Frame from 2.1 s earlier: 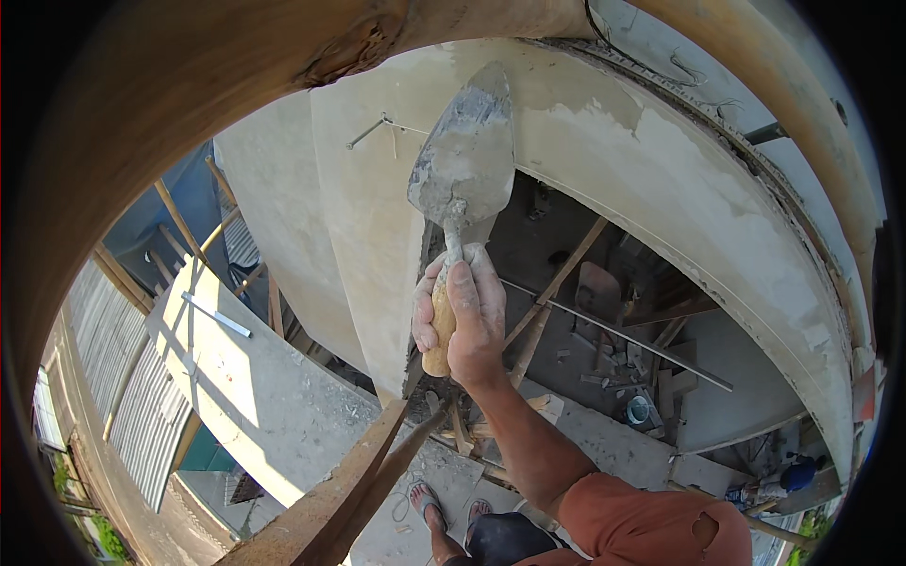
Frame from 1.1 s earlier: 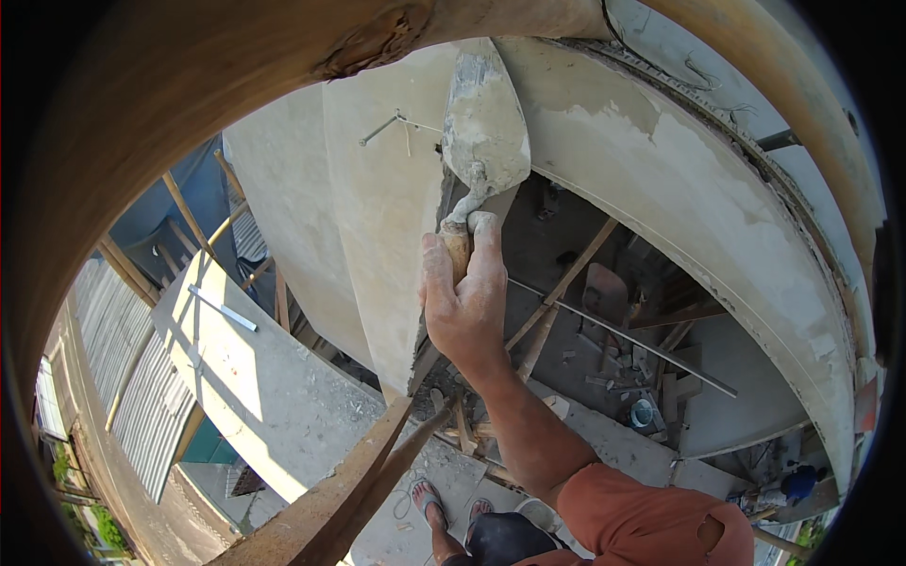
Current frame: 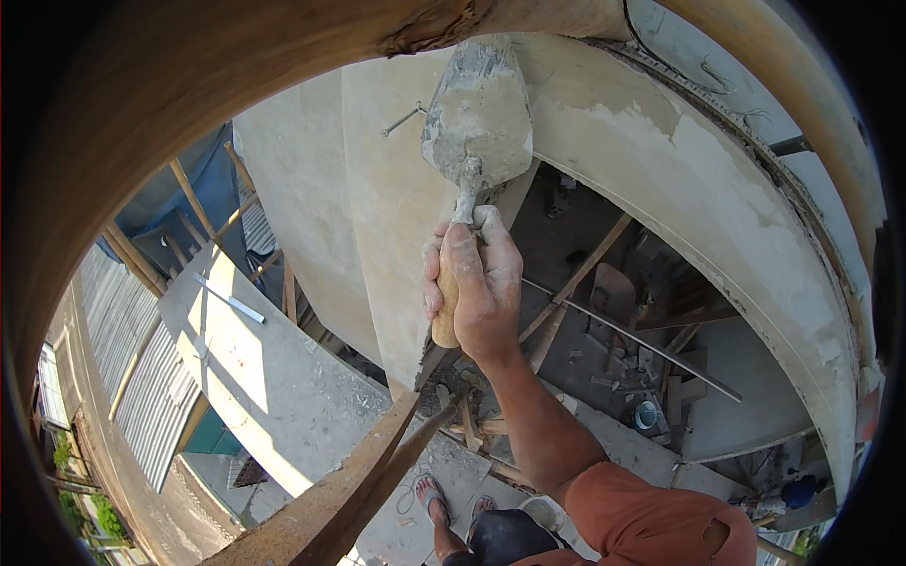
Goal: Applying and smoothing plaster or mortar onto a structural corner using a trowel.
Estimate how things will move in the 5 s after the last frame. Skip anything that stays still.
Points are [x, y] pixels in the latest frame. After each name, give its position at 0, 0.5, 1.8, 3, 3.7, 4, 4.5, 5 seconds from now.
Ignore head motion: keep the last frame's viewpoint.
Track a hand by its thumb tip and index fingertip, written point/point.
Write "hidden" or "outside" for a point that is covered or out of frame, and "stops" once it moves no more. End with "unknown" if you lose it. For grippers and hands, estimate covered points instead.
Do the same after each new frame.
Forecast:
steel trowel with wooden handle: [473, 158] [474, 152] [449, 180] [501, 180] [595, 218] [524, 210] [494, 307] [532, 435]
right hand: [453, 228]/[451, 241] [469, 211]/[449, 227] [465, 246]/[446, 259] [493, 252]/[472, 260] [573, 289]/[544, 282] [528, 285]/[502, 289] [508, 378]/[496, 382] [536, 475]/[543, 468]

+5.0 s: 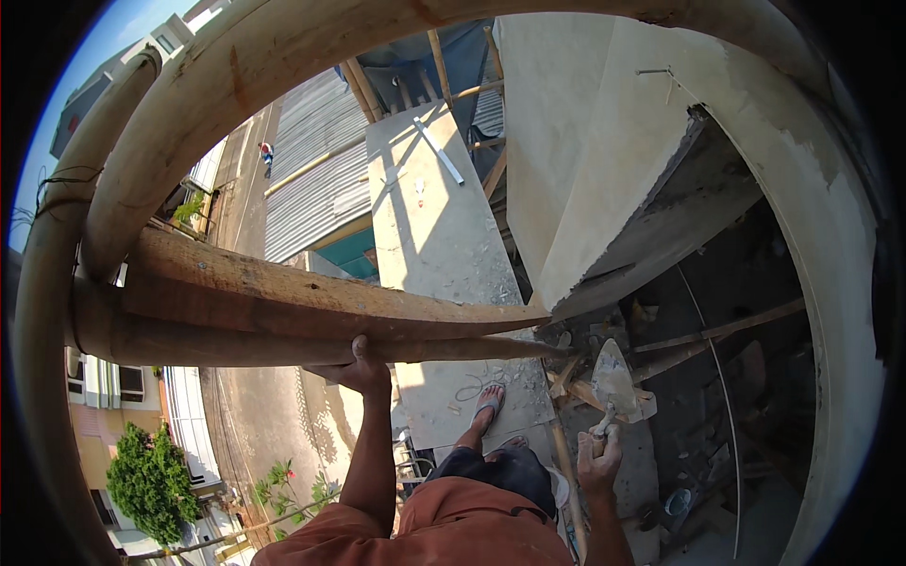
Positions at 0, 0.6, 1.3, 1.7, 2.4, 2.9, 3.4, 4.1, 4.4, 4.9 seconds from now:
steel trowel with wooden handle: [612, 399] [600, 429] [591, 391] [592, 383] [598, 416] [604, 473] [606, 512] [525, 551] [476, 522] [464, 520]
left hand: [360, 336]/[299, 340] [365, 325]/[309, 336] [387, 352]/[319, 361] [360, 349]/[322, 372] [364, 342]/[310, 347] [346, 308]/[285, 316] [354, 309]/[309, 304] [545, 344]/[538, 344] [543, 329]/[535, 325] [553, 390]/[545, 384]
right hand: [586, 433]/[595, 433] [592, 458]/[605, 455] [583, 420]/[601, 414] [582, 418]/[600, 413] [582, 451]/[599, 447] [596, 497]/[613, 495] [577, 516]/[591, 520] [509, 534]/[505, 540] [458, 504]/[460, 504] [451, 514]/[443, 510]

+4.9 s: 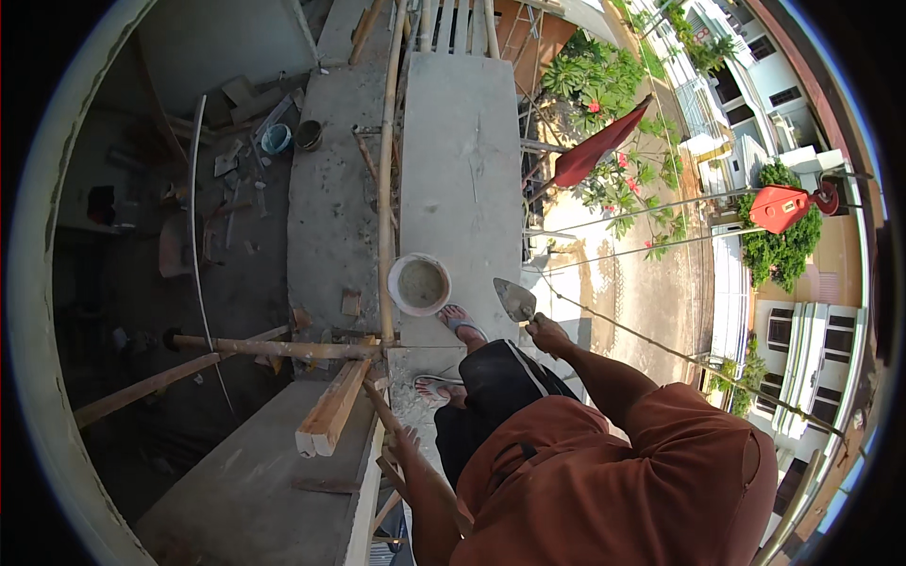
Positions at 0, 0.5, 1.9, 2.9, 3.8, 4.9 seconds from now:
steel trowel with wooden handle: [520, 306] [472, 304] [473, 269] [441, 299] [443, 304] [478, 288]
left hand: [395, 424]/[400, 423] [403, 360]/[410, 365] [417, 301]/[414, 301] [420, 304]/[418, 304] [409, 305]/[408, 304] [355, 375]/[360, 374]
right hand: [531, 326]/[537, 323] [486, 317]/[495, 318] [499, 265]/[491, 260] [463, 290]/[452, 288] [466, 300]/[458, 294] [495, 309]/[497, 294]

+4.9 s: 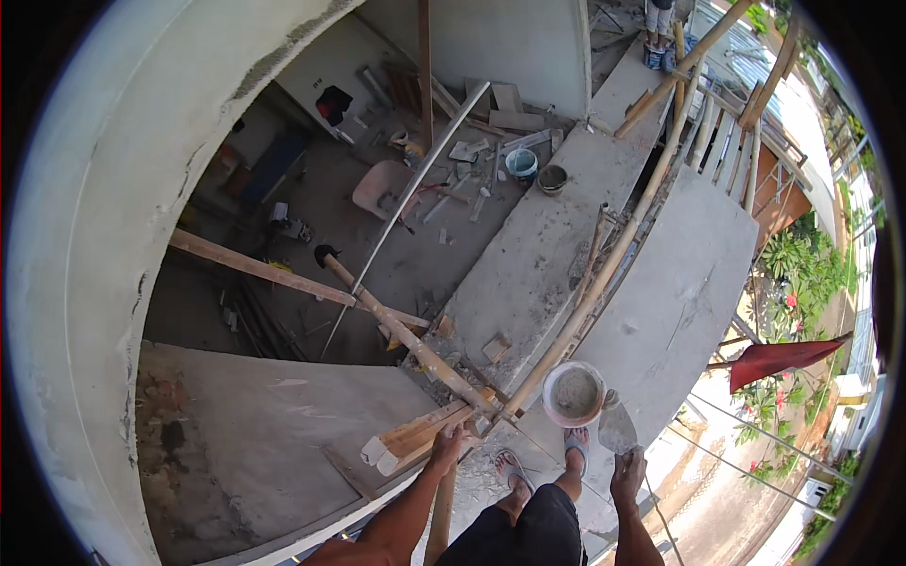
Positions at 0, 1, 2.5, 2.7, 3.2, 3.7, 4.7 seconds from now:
steel trowel with wooden handle: [619, 432] [452, 387] hidden hidden hidden hidden [126, 528]
left hand: [459, 425]/[462, 425] outside unknown
right hand: [617, 459]/[629, 447] [495, 419]/[484, 380] unknown

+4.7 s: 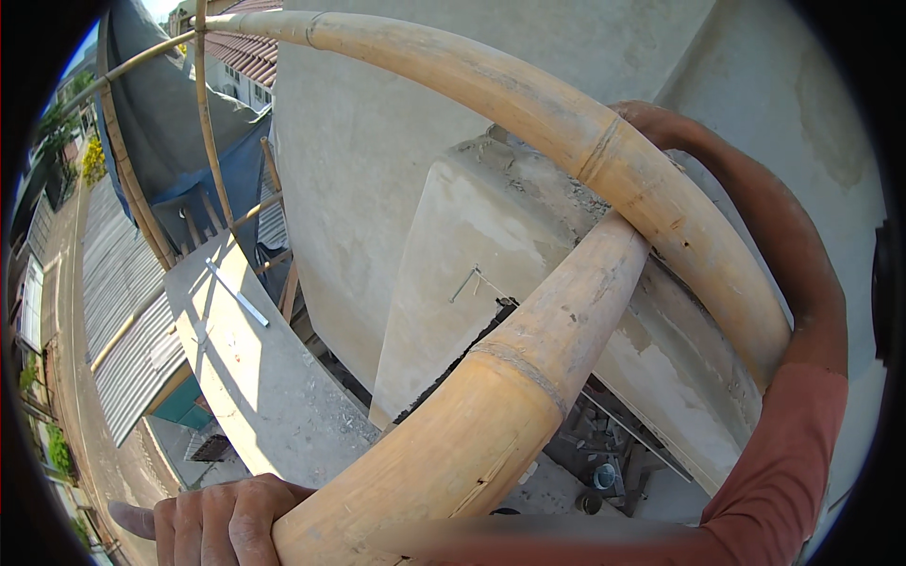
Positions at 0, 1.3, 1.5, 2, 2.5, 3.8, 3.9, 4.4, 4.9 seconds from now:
steel trowel with wooden handle: [498, 134] [502, 130] [503, 129] [537, 160] [527, 157] [532, 152] [532, 152] [531, 152] [518, 142]
left hand: [147, 538]/outside [87, 353]/[161, 386] [101, 509]/[169, 556] [155, 549]/outside outside [145, 555]/outside [143, 557]/outside [135, 564]/outside [128, 556]/outside
right hand: [606, 148]/[595, 129] [599, 108]/[596, 106] [604, 134]/[597, 121] [595, 155]/[580, 139] [596, 151]/[584, 135] [598, 142]/[590, 129] [600, 142]/[593, 127] [582, 144]/[577, 148] [585, 140]/[575, 121]

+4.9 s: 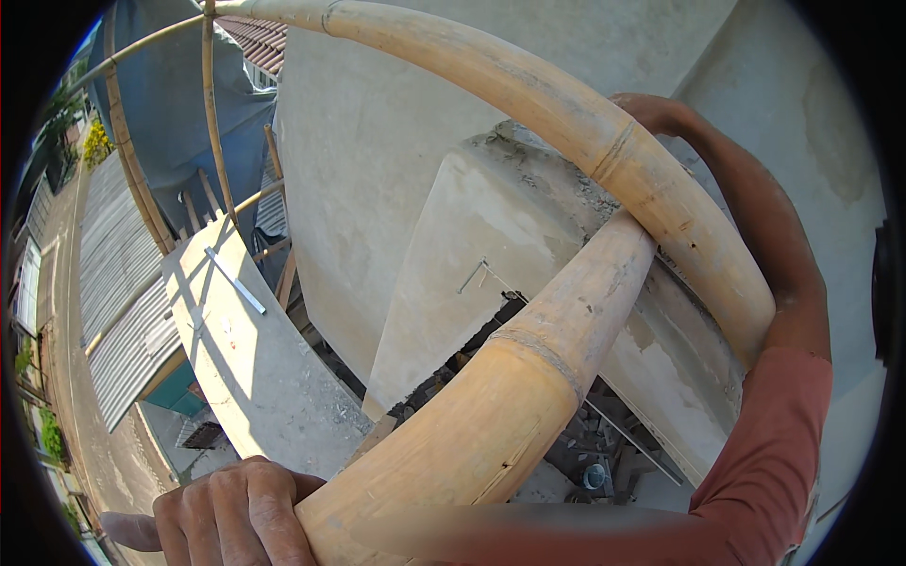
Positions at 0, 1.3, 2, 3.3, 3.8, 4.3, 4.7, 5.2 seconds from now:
steel trowel with wooden handle: [531, 137] hidden [677, 147] hidden [707, 374] [520, 484] [523, 465] [488, 462]
left hand: [126, 554]/outside [142, 550]/outside [128, 534]/outside [83, 483]/[84, 499] unknown
right hand: [598, 140]/[588, 120] [615, 128]/[611, 119] [621, 141]/[617, 133] [233, 33]/[322, 86] [729, 387]/[689, 388] [536, 493]/[525, 512] [543, 472]/[529, 495] [503, 478]/[508, 487]

